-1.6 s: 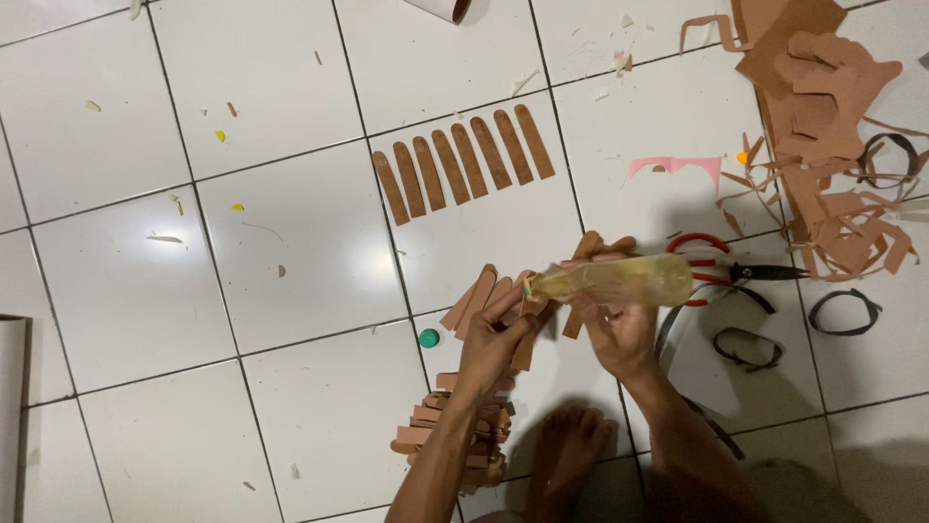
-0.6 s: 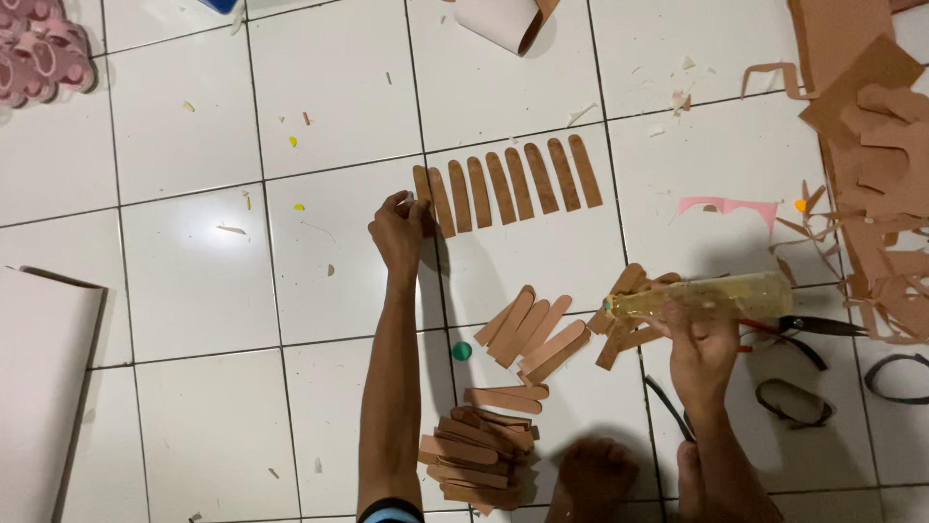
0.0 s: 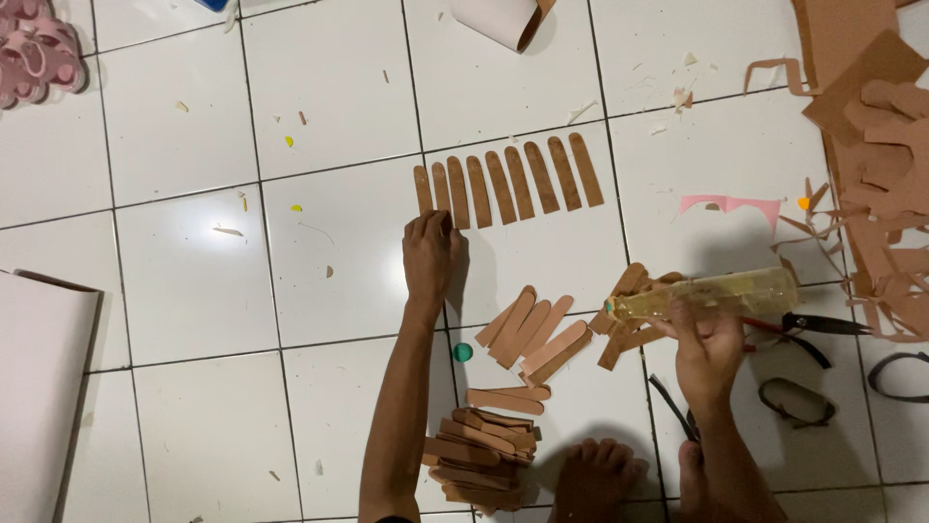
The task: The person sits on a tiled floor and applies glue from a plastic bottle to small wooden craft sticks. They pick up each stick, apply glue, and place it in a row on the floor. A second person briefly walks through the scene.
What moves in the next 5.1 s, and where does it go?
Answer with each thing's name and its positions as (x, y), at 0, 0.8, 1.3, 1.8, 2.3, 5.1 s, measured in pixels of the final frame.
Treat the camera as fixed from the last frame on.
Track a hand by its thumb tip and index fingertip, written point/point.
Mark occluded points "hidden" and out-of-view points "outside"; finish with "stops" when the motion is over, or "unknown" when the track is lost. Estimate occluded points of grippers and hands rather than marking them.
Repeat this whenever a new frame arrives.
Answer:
left hand: (453, 232)/(444, 215) (432, 231)/(426, 212) (464, 240)/(451, 219) (533, 335)/(520, 319) (516, 333)/(507, 316) unknown
right hand: (677, 300)/(686, 281) (673, 302)/(678, 284) (681, 299)/(679, 283) (727, 294)/(695, 285) (722, 294)/(690, 285) unknown

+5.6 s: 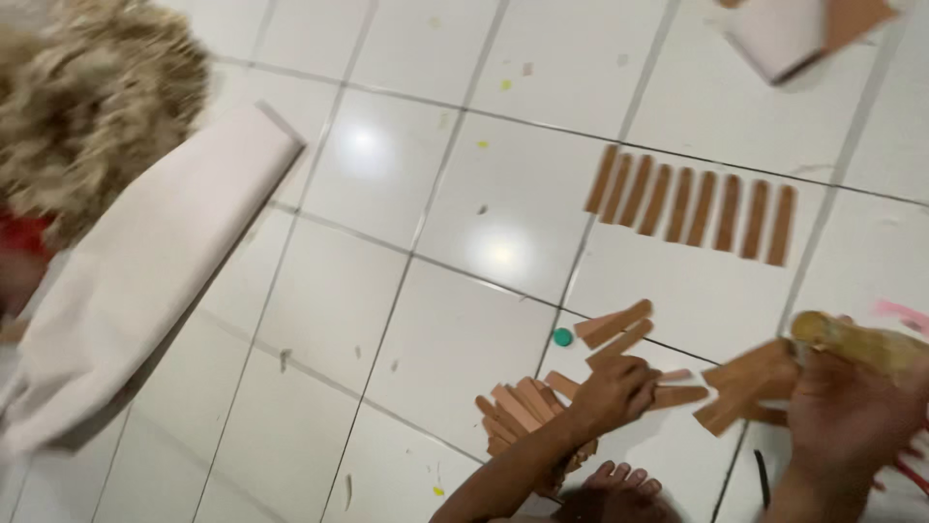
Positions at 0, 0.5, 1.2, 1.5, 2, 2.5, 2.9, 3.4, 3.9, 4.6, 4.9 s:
clear plastic glue bottle: (868, 347) (901, 425) (856, 396) (773, 385) (769, 375) (740, 358) (791, 372) (882, 405) (839, 391) (791, 379) (798, 370)
brown craft stick: hidden hidden (631, 380) (621, 383) (621, 381) (613, 381) (577, 185) stops
brown craft stick: hidden (667, 338) (667, 338) (667, 338) (667, 338) (667, 338) (667, 338) (667, 338) (666, 342) (644, 362) (644, 358)
left hand: (653, 386)/(656, 375) (643, 345)/(639, 323) (625, 381)/(632, 373) (632, 367)/(641, 354) (634, 368)/(643, 350) (627, 366)/(635, 348) (576, 174)/(574, 167) (616, 228)/(614, 222) (673, 340)/(684, 320) (660, 353)/(674, 335) (654, 355)/(664, 338)
right hand: outside/(879, 335) outside/(904, 395) (873, 396)/(829, 373) (729, 378)/(747, 360) (724, 364)/(732, 349) (704, 354)/(723, 337) (761, 362)/(770, 351) (904, 410)/(873, 382) (867, 395)/(820, 369) (739, 369)/(758, 346) (747, 351)/(765, 336)

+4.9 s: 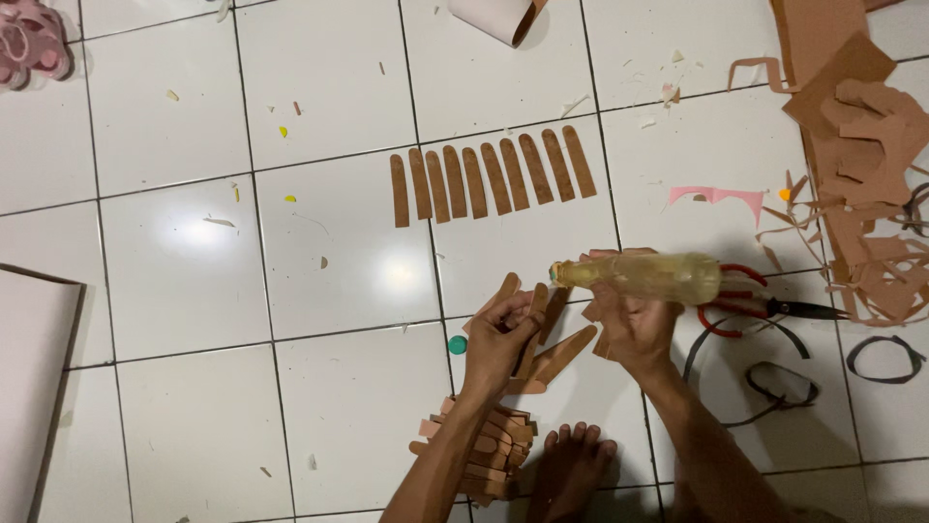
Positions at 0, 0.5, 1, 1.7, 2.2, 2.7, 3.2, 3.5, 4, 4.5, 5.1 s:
clear plastic glue bottle: (642, 276) (661, 280) (709, 283) (670, 281) (635, 304) (635, 270) (671, 288) (676, 285) (665, 279) (672, 279) (671, 287)
brown craft stick: (533, 323) (403, 219) (379, 186) stops
brown craft stick: (505, 288) (505, 288) (505, 288) (491, 313) (534, 337) (507, 323) (356, 187) stops
craft stick with pale side: (479, 309) (479, 309) (479, 309) (502, 288) (472, 287) stops
blue and silver metal can: hidden hidden hidden hidden hidden hidden (429, 61) (429, 61) (429, 61) (428, 12) hidden
left hand: (536, 319)/(538, 297) (397, 208)/(385, 202) (375, 174)/(355, 170) (502, 306)/(493, 297) (535, 331)/(541, 306) (502, 312)/(507, 282) (347, 185)/(334, 177) (348, 185)/(327, 175) (469, 218)/(459, 198) (504, 94)/(466, 22) (493, 206)/(487, 198)
right hand: (598, 280)/(606, 259) (623, 285)/(622, 270) (678, 285)/(681, 272) (672, 277)/(646, 268) (601, 313)/(605, 284) (601, 281)/(608, 254) (642, 292)/(639, 283) (653, 300)/(641, 285) (653, 284)/(644, 268) (663, 278)/(644, 265) (664, 289)/(645, 284)

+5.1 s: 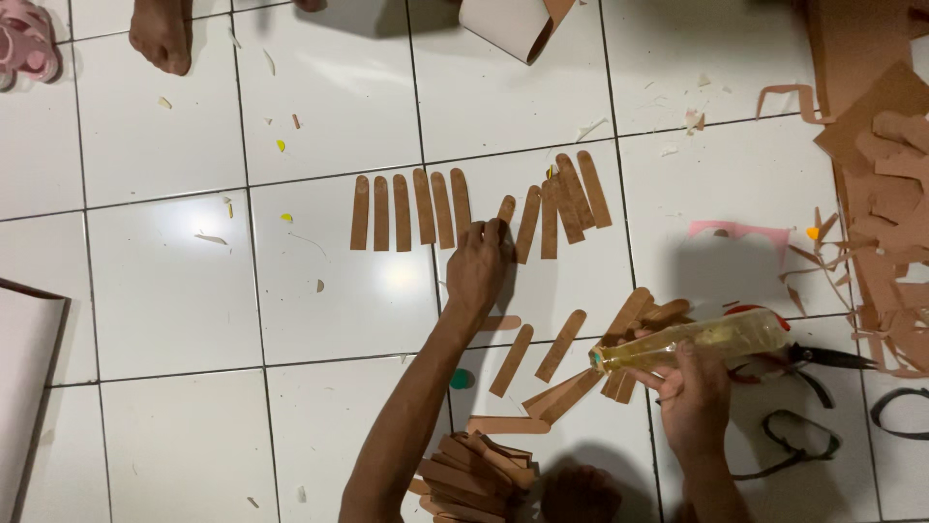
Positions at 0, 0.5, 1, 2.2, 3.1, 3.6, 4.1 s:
clear plastic glue bottle: (697, 341) (693, 346) (705, 353) (716, 364) (707, 390) (701, 419) (670, 463)
brown craft stick: (502, 219) (406, 272) stops
brown craft stick: (527, 224) (530, 211) (433, 265) stops
brown craft stick: (549, 221) (549, 221) (551, 208) (528, 188) (507, 208) stops
brown craft stick: (566, 211) (566, 211) (566, 211) (551, 192) (544, 202) (516, 218) (516, 218)
brown craft stick: (576, 190) (576, 190) (576, 190) (576, 190) (572, 215) (544, 212) (509, 253)
left hand: (505, 239)/(498, 230) (531, 236)/(523, 230) (557, 251)/(560, 228) (567, 237)/(557, 207) (577, 229)/(569, 210) (560, 268)/(558, 249) outside
right hand: (689, 344)/(667, 334) (683, 345)/(669, 329) (700, 351)/(681, 333) (724, 362)/(691, 345) (706, 388)/(681, 368) (707, 419)/(677, 390) (730, 452)/(670, 427)

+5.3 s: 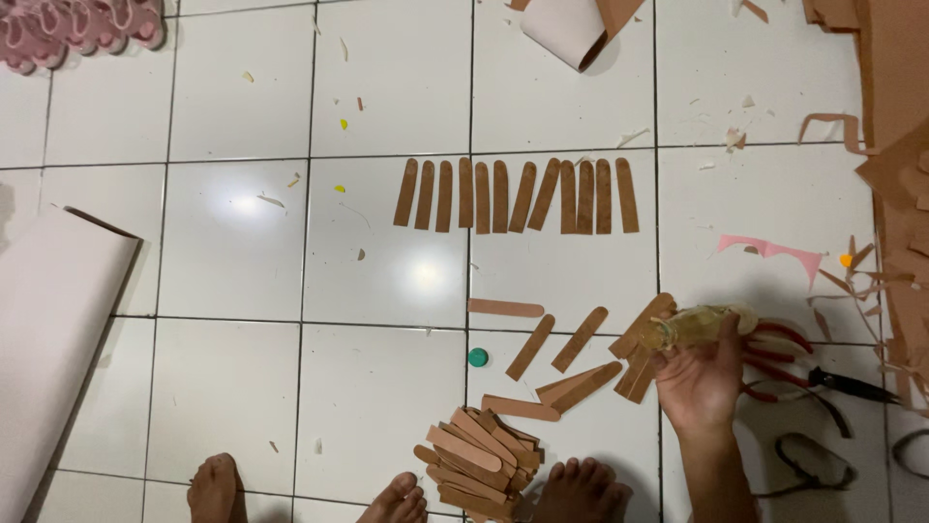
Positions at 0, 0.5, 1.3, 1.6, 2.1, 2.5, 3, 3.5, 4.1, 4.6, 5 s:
clear plastic glue bottle: (697, 328) (689, 329) (686, 324) (683, 326) (684, 323) (686, 322) (695, 324) (676, 339) (648, 330) (695, 326) (704, 320)
brown craft stick: (530, 347) (530, 347) (530, 347) (530, 347) (530, 347) (530, 347) (541, 335) (553, 345) (553, 362) (376, 178) (388, 179)
left hand: (623, 497)/(617, 491) (622, 502)/(615, 492) (512, 435)/(521, 404) (604, 451)/(632, 443) (514, 318)/(516, 293) (516, 310)/(515, 295) (536, 336)/(537, 322) (552, 344)/(560, 322) (553, 351)/(562, 327) (362, 173)/(357, 164) (408, 186)/(397, 185)
right hand: (737, 317)/(693, 307) (727, 320)/(686, 311) (721, 315)/(675, 308) (719, 316)/(678, 312) (718, 315)/(679, 303) (718, 318)/(682, 308) (733, 317)/(694, 308) (639, 338)/(654, 311) (611, 331)/(625, 307) (669, 322)/(668, 310) (679, 319)/(666, 336)

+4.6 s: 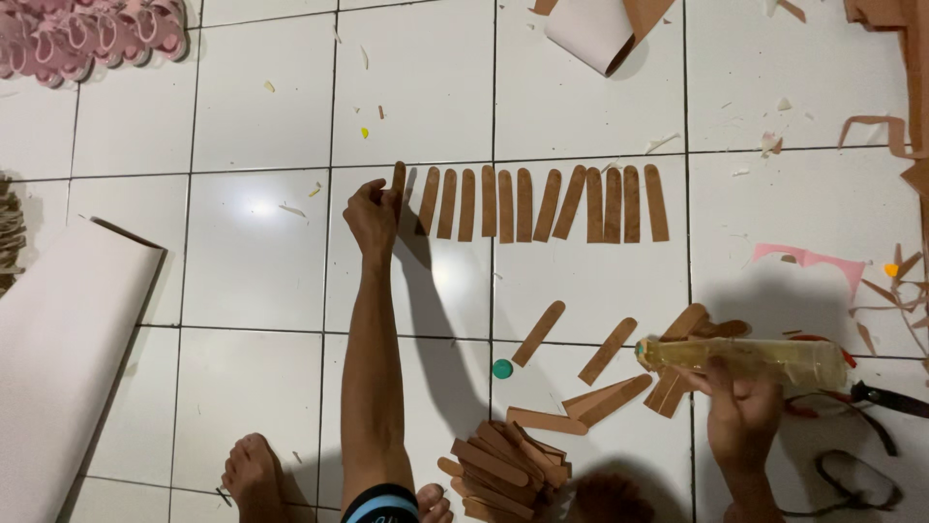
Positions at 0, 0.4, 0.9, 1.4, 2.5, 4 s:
clear plastic glue bottle: (746, 362) (752, 351) (743, 347) (757, 358) (909, 407) (862, 394)
brown craft stick: (398, 192) (410, 191) (410, 196) (415, 205) stops
brown craft stick: (608, 350) (608, 350) (608, 350) (608, 350) (656, 362) (622, 392)
left hand: (388, 192)/(382, 182) (434, 204)/(423, 204) (416, 215)/(402, 211) (453, 313)/(435, 297) (639, 373)/(638, 358) (615, 389)/(611, 375)
right hand: (716, 356)/(715, 342) (724, 349)/(710, 366) (715, 350)/(716, 327) (780, 352)/(731, 340) outside/(901, 379) (902, 395)/(836, 364)

